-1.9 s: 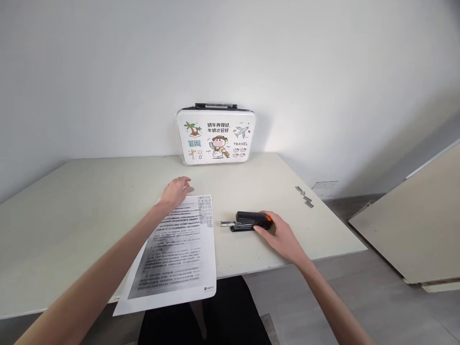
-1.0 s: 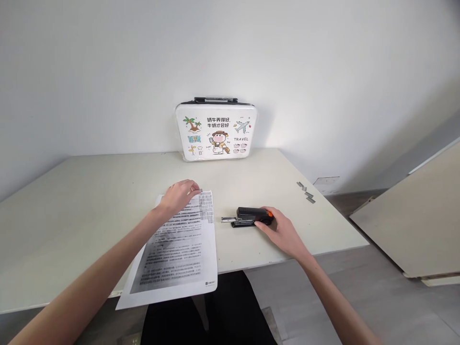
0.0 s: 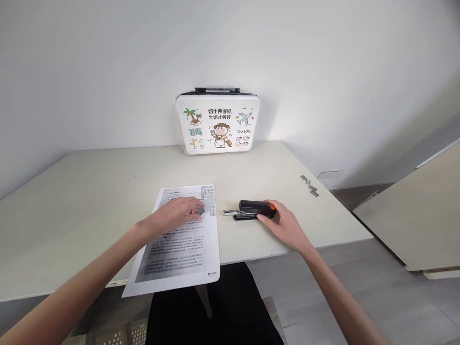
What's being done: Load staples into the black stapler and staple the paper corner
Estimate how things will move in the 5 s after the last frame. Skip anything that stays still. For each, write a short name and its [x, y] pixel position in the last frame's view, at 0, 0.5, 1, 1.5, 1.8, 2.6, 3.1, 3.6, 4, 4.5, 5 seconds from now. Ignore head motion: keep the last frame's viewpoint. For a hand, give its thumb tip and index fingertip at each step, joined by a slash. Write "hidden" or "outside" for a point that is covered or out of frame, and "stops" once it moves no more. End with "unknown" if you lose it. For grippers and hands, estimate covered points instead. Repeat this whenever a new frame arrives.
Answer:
short silver staple strip: [200, 210] [197, 202] [213, 206] [229, 209] [228, 209] hidden hidden [194, 183] stops
left hand: [201, 214]/[203, 211] [202, 206]/[199, 202] [228, 209]/[232, 207] [232, 210]/[234, 211] [233, 211]/[234, 211] [199, 213]/[199, 205] [196, 183]/[195, 181] [209, 206]/[206, 198] [221, 219]/[222, 210] [233, 230]/[234, 210] [240, 229]/[247, 209]

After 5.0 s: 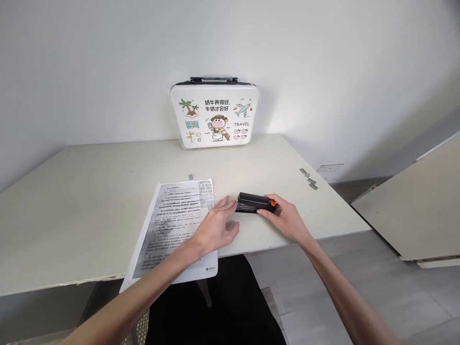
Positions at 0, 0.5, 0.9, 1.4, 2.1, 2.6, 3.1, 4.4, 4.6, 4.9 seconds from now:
black stapler with orange button: [257, 203] [256, 204] [254, 204] [252, 210] [253, 211] stops
printed paper sheets: [178, 230] [178, 230] [178, 230] [184, 236] [203, 238] [210, 235] [214, 233] stops
left hand: [237, 223]/[244, 203] [232, 224]/[243, 205] [218, 260]/[223, 224] [197, 278]/[216, 252] [227, 273]/[227, 226] [239, 225]/[234, 199] [244, 225]/[239, 196] stops
right hand: [259, 208]/[261, 202] [259, 209]/[261, 202] [258, 210]/[261, 203] [257, 215]/[258, 207] [260, 202]/[258, 200] [228, 186]/[229, 197] [226, 191]/[225, 200] stops

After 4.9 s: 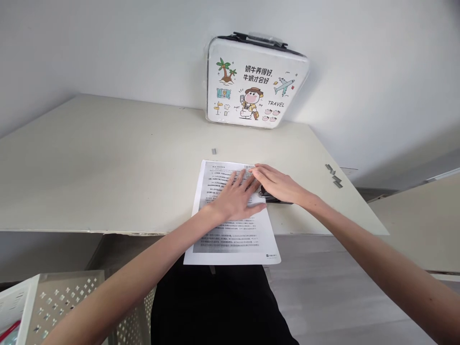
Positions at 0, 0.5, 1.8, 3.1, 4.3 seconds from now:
black stapler with orange button: [276, 195] [275, 196] [281, 194] [297, 192] [308, 181]
printed paper sheets: [231, 209] [232, 209] [231, 209] [221, 213] [304, 174]
right hand: [256, 169]/[249, 175] [254, 172]/[249, 179] [252, 177]/[246, 170] [303, 196]/[302, 192] [313, 188]/[313, 182]

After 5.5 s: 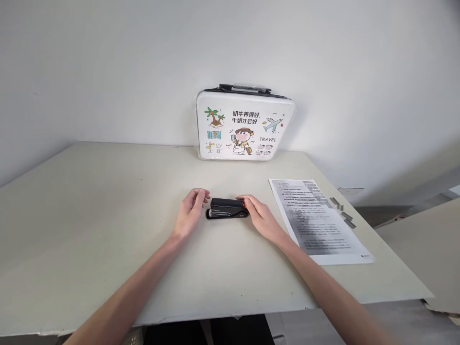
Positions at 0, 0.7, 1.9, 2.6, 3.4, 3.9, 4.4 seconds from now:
black stapler with orange button: [228, 208] [228, 209] [234, 208] [243, 199] [202, 180] [206, 176] [206, 176]
short silver staple strip: hidden [198, 211] [204, 198] [201, 203] [198, 207] [224, 215] [228, 221]
left hand: [204, 189]/[209, 196] [180, 183]/[191, 190] [199, 193]/[210, 196] [212, 204]/[218, 194] [189, 192]/[204, 189] [213, 195]/[232, 208] [217, 198]/[239, 215]
right hand: [246, 199]/[235, 201] [246, 202]/[235, 200] [248, 214]/[235, 218] [245, 206]/[249, 200] [201, 200]/[199, 190] [232, 215]/[229, 219] [226, 228]/[230, 220]

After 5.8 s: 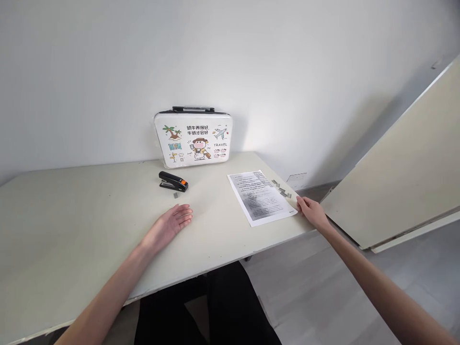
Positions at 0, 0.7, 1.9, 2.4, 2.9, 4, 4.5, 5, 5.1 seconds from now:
black stapler with orange button: [174, 182] [174, 182] [174, 182] [174, 182] [174, 182] [173, 189] [187, 186] [222, 201] [228, 210]
printed paper sheets: [259, 196] [259, 196] [255, 203] [209, 251] [168, 259] [168, 252] stops
left hand: [182, 207]/[188, 207] [157, 244]/[160, 244] [156, 249]/[161, 248] [165, 252]/[164, 239] [161, 248]/[156, 235] [155, 257]/[155, 237] [153, 258]/[153, 238] [154, 255]/[154, 236] [154, 254]/[154, 236]
right hand: [297, 197]/[300, 209] [279, 203]/[275, 201] [263, 218]/[261, 205] [220, 272]/[219, 243] [170, 286]/[175, 260] [182, 206]/[181, 195] [191, 192]/[194, 189] [229, 210]/[229, 205] [235, 217]/[234, 210]

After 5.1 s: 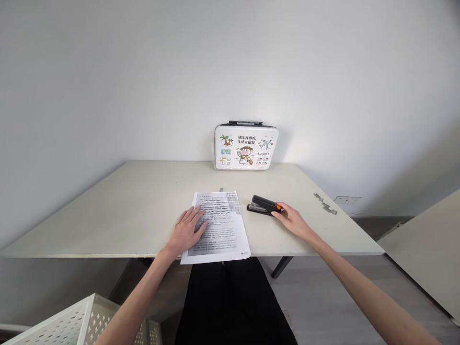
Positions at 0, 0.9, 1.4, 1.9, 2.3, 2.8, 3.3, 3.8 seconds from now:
short silver staple strip: [221, 190] [221, 190] [221, 190] [221, 190] hidden hidden hidden [245, 210]
left hand: [207, 222]/[206, 211] [207, 221]/[206, 210] [254, 213]/[254, 207] [247, 213]/[244, 212] [228, 186]/[226, 186] [227, 182]/[226, 184] [234, 197]/[235, 196] [248, 210]/[247, 211]
right hand: [273, 211]/[272, 206] [286, 208]/[278, 211] [278, 214]/[277, 209] stops

